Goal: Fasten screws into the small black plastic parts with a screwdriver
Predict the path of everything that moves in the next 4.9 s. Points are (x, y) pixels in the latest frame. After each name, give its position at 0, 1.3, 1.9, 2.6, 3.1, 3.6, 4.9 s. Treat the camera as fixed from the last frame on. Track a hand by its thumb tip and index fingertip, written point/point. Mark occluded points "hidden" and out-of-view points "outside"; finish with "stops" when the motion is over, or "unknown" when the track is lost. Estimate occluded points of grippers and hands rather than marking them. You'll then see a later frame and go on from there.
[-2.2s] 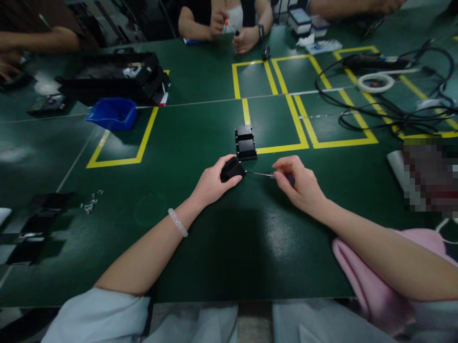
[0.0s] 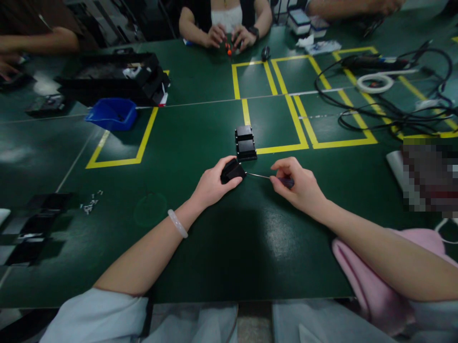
right hand: (273, 179)/(274, 172) (272, 179)/(272, 174) (272, 179)/(271, 174) (271, 179)/(271, 175) (274, 180)/(274, 178) (274, 183)/(274, 185) (268, 184)/(268, 185)

